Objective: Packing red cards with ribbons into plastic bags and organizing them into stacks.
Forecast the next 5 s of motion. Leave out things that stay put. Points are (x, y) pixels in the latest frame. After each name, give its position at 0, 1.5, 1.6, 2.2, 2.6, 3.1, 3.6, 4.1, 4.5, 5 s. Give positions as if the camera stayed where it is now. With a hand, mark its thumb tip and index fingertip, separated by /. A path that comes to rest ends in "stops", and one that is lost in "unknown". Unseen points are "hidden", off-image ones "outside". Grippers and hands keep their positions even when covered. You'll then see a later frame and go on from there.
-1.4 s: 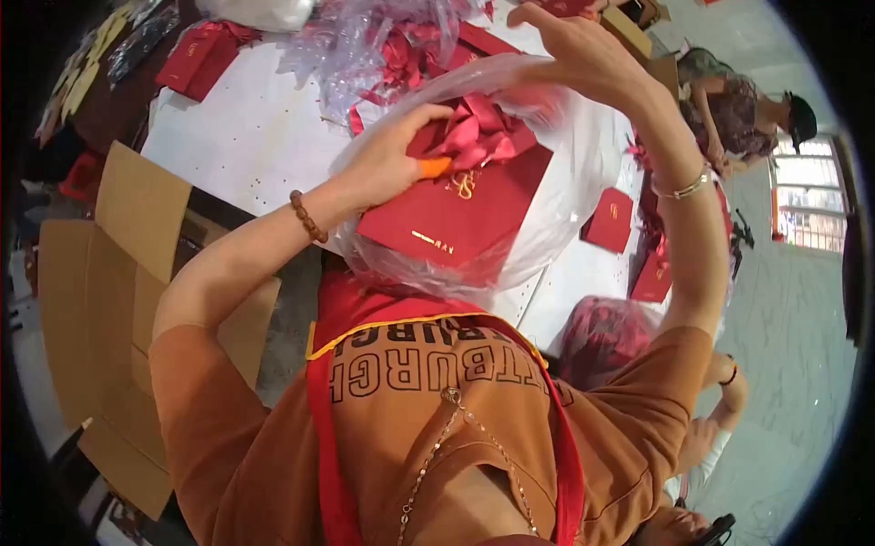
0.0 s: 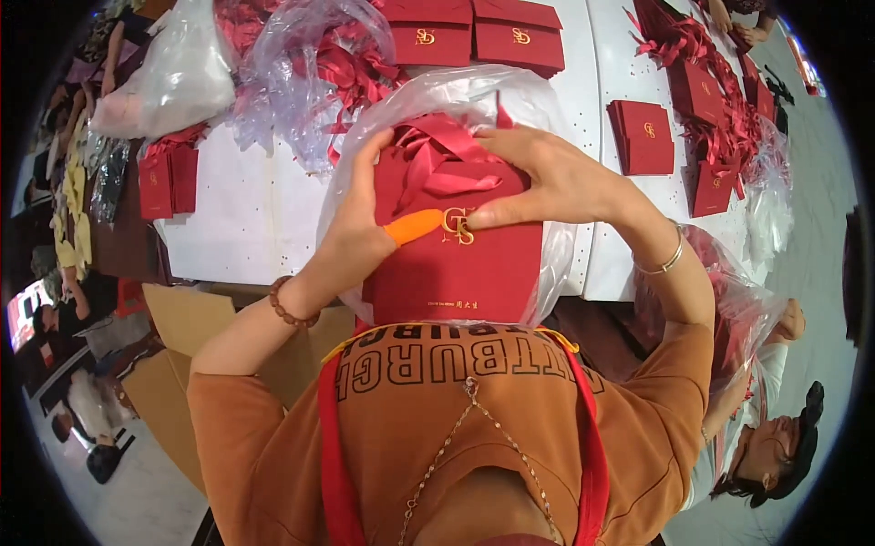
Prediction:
clear plastic bag: (458, 177) (458, 177) (458, 177) (458, 177) (458, 177) (510, 246) (477, 212) stops
stack of red cards with ribbons: (455, 225) (461, 224) (461, 225) (452, 222) (459, 219) (468, 235) (461, 211) (462, 211) (458, 218) (473, 213)
left hand: (432, 214)/(396, 136) (415, 181)/(418, 147) (416, 183)/(419, 149) (460, 271)/(477, 213) (468, 275)/(495, 203) (476, 273)/(499, 206) (475, 240)/(507, 193) (487, 227)/(509, 199) (439, 209)/(397, 139) (462, 198)/(441, 119)
right hand: (485, 227)/(476, 149) (493, 211)/(508, 161) (492, 210)/(509, 161) (485, 208)/(496, 157) (540, 243)/(553, 182) (604, 352)/(574, 343) (501, 296)/(476, 267) (482, 277)/(526, 189) (471, 274)/(519, 178) (471, 269)/(480, 184)

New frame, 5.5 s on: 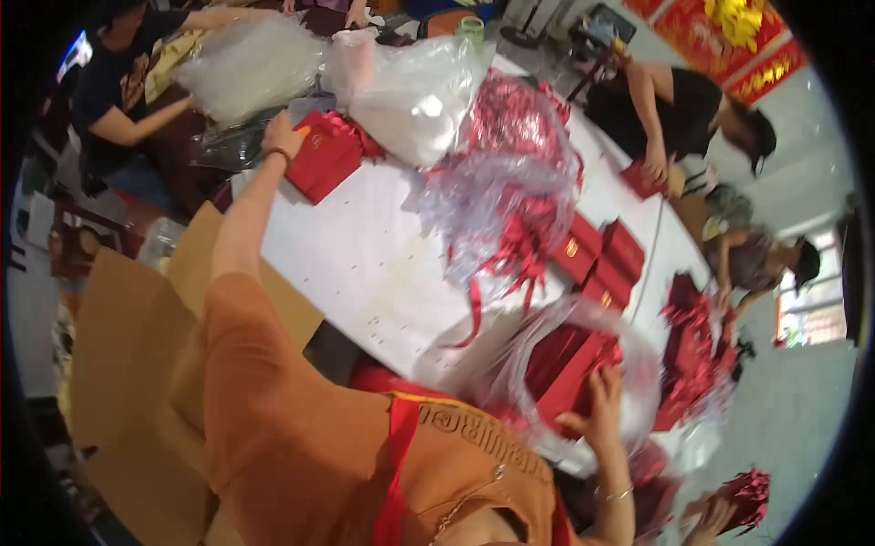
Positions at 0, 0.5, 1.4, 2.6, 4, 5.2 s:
stack of red cards with ribbons: (577, 382) (589, 386) (580, 384) (574, 376) (610, 349) hidden
stack of red cards with ribbons: (323, 156) (330, 168) (354, 209) (439, 176) (532, 395) (529, 381)
left hand: (308, 129)/(291, 115) (322, 164)/(302, 146) (347, 213)/(349, 181) (429, 171)/(470, 129) (580, 395)/(595, 422) (573, 374)/(611, 380)
right hand: (556, 420)/(594, 371) (564, 431)/(604, 383) (558, 423)/(599, 375) (550, 410)/(590, 371) (567, 413)/(578, 391) (580, 431)/(579, 411)

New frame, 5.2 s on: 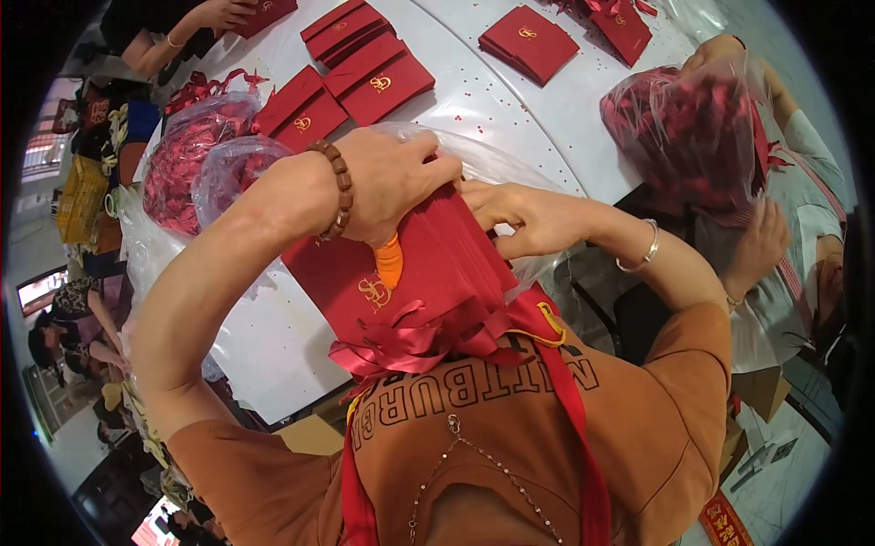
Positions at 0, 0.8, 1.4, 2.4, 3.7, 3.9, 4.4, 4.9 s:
clear plastic bag: (479, 171) (479, 171) (479, 171) (479, 171) (479, 171) (479, 171) (459, 236) (438, 230)
stack of red cards with ribbons: (406, 280) (390, 269) (390, 265) (420, 270) (419, 250) (425, 241) (417, 247) (426, 254)
left hand: (387, 260)/(441, 177) (373, 188)/(409, 109) (366, 298)/(327, 243) (398, 265)/(322, 217) (437, 261)/(409, 205) (431, 250)/(408, 199) (432, 241)/(410, 201) (431, 245)/(424, 205)
right hand: (495, 260)/(462, 250) (471, 317)/(429, 287) (466, 297)/(427, 206) (402, 190)/(400, 156) (521, 181)/(508, 173) (524, 248)/(509, 217) (548, 336)/(516, 271) (467, 300)/(446, 302)

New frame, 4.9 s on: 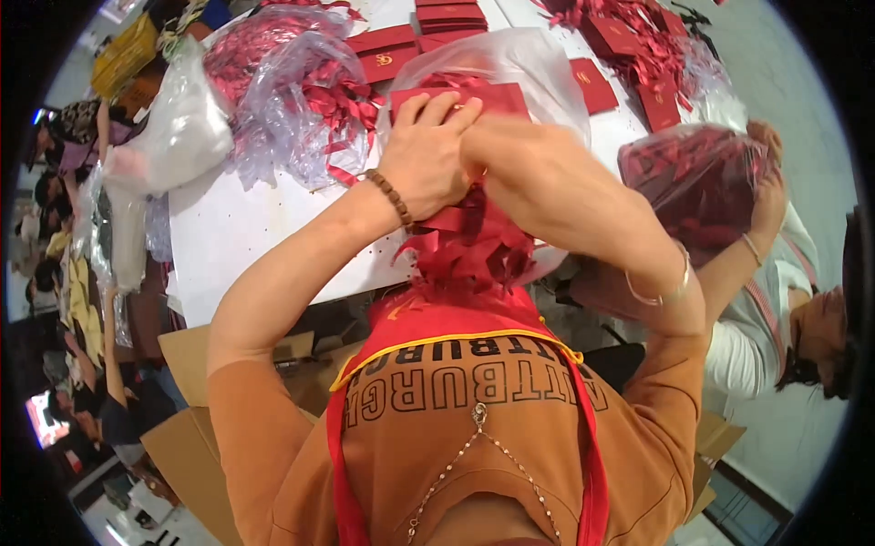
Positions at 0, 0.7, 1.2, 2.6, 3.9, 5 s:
clear plastic bag: (492, 130) (488, 168) (424, 162) (454, 180) (478, 155) (465, 145)
stack of red cards with ribbons: (461, 164) (447, 154) (450, 156) (463, 163) (487, 168) hidden
left hand: (470, 157)/(479, 123) (395, 94)/(396, 86) (303, 70)/(303, 67) unknown
right hand: (507, 168)/(494, 155) (459, 203)/(463, 155) (465, 210)/(472, 157) (452, 207)/(455, 154) (461, 203)/(455, 176) (562, 155)/(592, 61)

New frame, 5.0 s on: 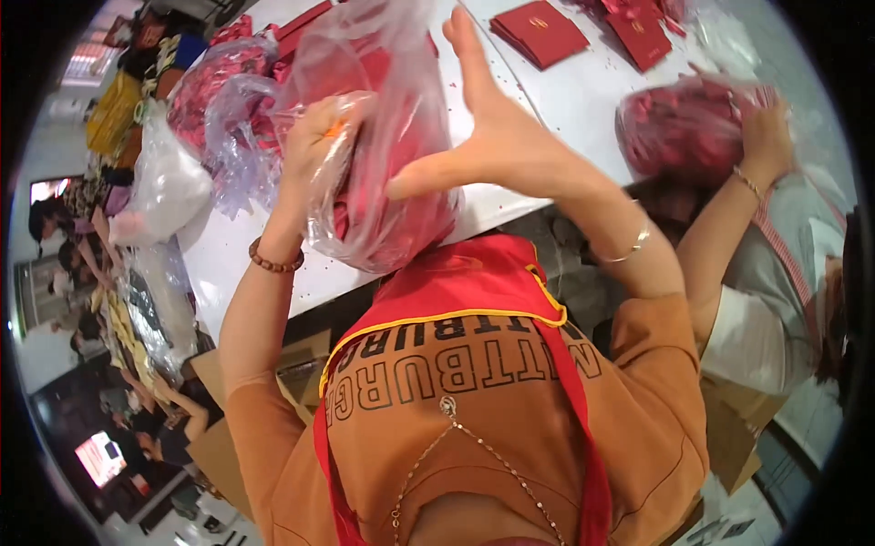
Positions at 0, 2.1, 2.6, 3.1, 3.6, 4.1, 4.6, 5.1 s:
clear plastic bag: (376, 143) (477, 150) (432, 190) (419, 195) (420, 197) (423, 205) (414, 208) (418, 215)
left hand: (356, 120)/(363, 104) (365, 123)/(374, 130) (293, 158)/(297, 152) (379, 149)/(383, 108) (430, 160)/(421, 82) (408, 112)/(408, 139) (386, 92)/(403, 129) (443, 93)/(455, 129)
right hand: (398, 150)/(436, 6) (660, 90)/(639, 86) (486, 97)/(476, 102) (497, 119)/(483, 124) (491, 118)/(477, 124) (502, 143)/(491, 140) (495, 128)/(480, 143) (495, 155)/(490, 163)

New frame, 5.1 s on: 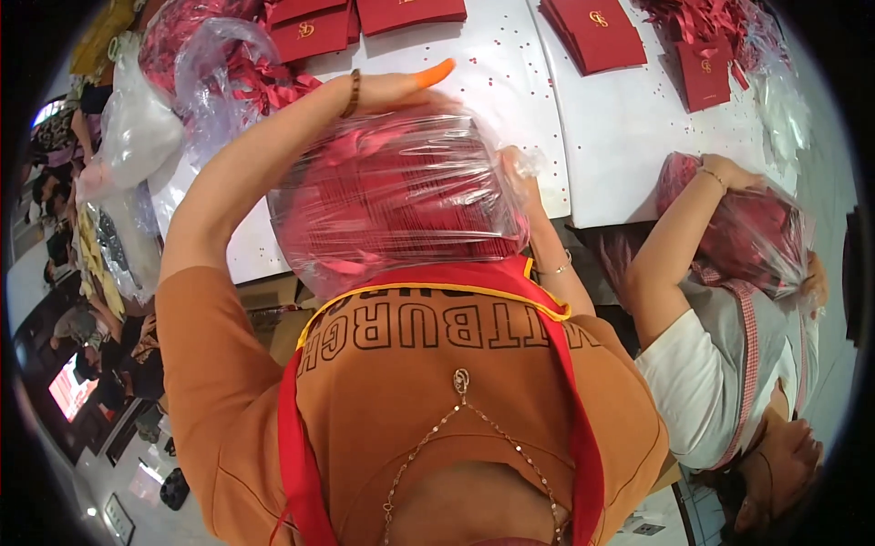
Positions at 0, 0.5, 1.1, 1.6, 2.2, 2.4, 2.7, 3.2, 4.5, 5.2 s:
clear plastic bag: (401, 198) (403, 204) (392, 197) (387, 209) (401, 196) (406, 191) (419, 202) (415, 200) (391, 213) (388, 214)
left hand: (459, 81)/(462, 115) (477, 103)/(481, 123) (466, 126)/(476, 105) (441, 105)/(451, 106) (274, 140)/(295, 154) (300, 110)/(338, 118) (355, 140)/(372, 145) (314, 133)/(347, 134) (361, 182)/(367, 153) (438, 157)/(441, 132)
right hand: (499, 152)/(490, 157) (497, 155)/(489, 151) (474, 137)/(469, 131) (481, 138)/(455, 150) (486, 138)/(475, 141) (492, 129)/(476, 130) (507, 116)/(491, 126) (492, 129)/(481, 137) (493, 129)/(475, 158) (477, 122)/(464, 142)

